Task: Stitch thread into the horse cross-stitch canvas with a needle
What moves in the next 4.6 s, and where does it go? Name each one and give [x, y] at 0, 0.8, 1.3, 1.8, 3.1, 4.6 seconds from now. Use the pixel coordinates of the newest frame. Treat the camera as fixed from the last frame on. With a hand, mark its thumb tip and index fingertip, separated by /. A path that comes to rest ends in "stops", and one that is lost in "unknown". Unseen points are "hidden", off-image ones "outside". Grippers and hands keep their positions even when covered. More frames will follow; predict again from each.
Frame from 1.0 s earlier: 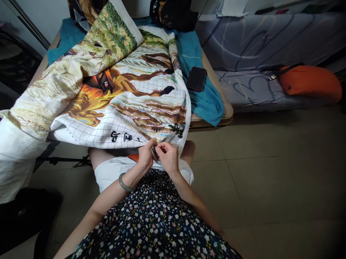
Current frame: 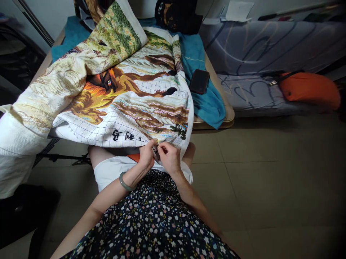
needle with light blue thread: [158, 145] [157, 145] [159, 139] [184, 129] [156, 147] [158, 142]
right hand: [159, 146]/[157, 150] [158, 146]/[158, 148] [160, 140]/[159, 140] [187, 126]/[186, 130] [157, 148]/[157, 149] [158, 142]/[160, 140]

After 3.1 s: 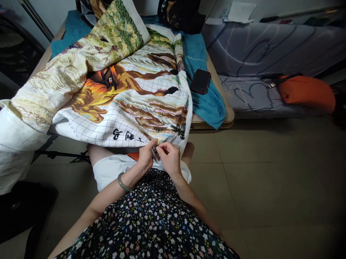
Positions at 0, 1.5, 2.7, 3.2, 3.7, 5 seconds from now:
needle with light blue thread: [157, 146] [158, 141] [162, 144] [160, 143] [158, 146] [185, 131]
right hand: [158, 147]/[158, 148] [159, 141]/[160, 138] [165, 145]/[160, 144] [161, 145]/[159, 145] [159, 146]/[159, 148] [189, 128]/[185, 134]

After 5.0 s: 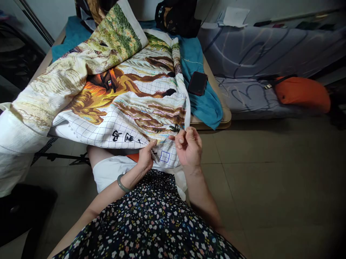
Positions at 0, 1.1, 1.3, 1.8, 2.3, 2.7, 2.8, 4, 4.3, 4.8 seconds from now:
needle with light blue thread: [183, 132] [160, 144] [160, 144] [157, 147] [157, 146] [157, 146] [157, 146] [169, 141] [162, 144] [161, 144]
right hand: [187, 129]/[182, 134] [163, 146]/[158, 145] [160, 146]/[158, 147] [159, 147]/[157, 149] [159, 146]/[158, 149] [159, 146]/[158, 149] [159, 146]/[158, 149] [168, 142]/[167, 144] [164, 145]/[160, 145] [163, 146]/[158, 145]

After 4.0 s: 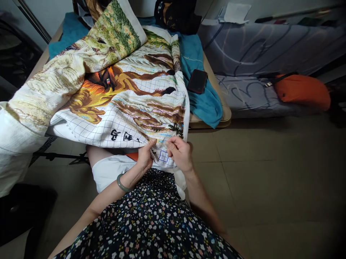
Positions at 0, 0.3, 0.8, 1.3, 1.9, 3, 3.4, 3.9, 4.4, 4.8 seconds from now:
needle with light blue thread: [168, 140] [162, 144] [160, 143] [156, 146] [157, 146] [165, 136] [175, 132] [164, 143] [161, 144] [159, 144]
right hand: [168, 141]/[167, 143] [164, 144]/[159, 144] [162, 145]/[158, 144] [158, 146]/[157, 148] [159, 146]/[157, 149] [165, 135]/[164, 137] [176, 130]/[176, 135] [164, 144]/[161, 146] [164, 145]/[159, 145] [159, 146]/[159, 147]

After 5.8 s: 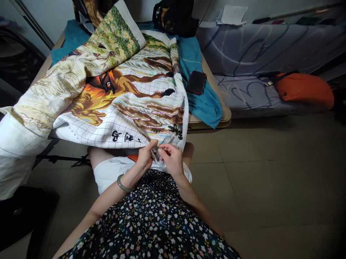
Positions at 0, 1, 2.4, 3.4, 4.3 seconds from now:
needle with light blue thread: [158, 147] [157, 147] [171, 141] [160, 144] [157, 146]
right hand: [159, 149]/[158, 147] [158, 148]/[157, 148] [169, 140]/[169, 144] [160, 144]/[159, 148] [159, 147]/[158, 148]

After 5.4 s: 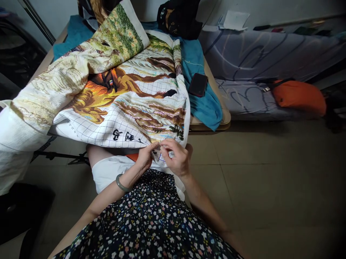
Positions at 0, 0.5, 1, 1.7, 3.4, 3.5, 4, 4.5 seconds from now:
needle with light blue thread: [161, 145] [159, 147] [159, 145] [162, 136] hidden [164, 144] [162, 145] [160, 145]
right hand: [162, 147]/[160, 144] [159, 148]/[159, 148] [161, 145]/[160, 147] [162, 135]/[161, 138] unknown

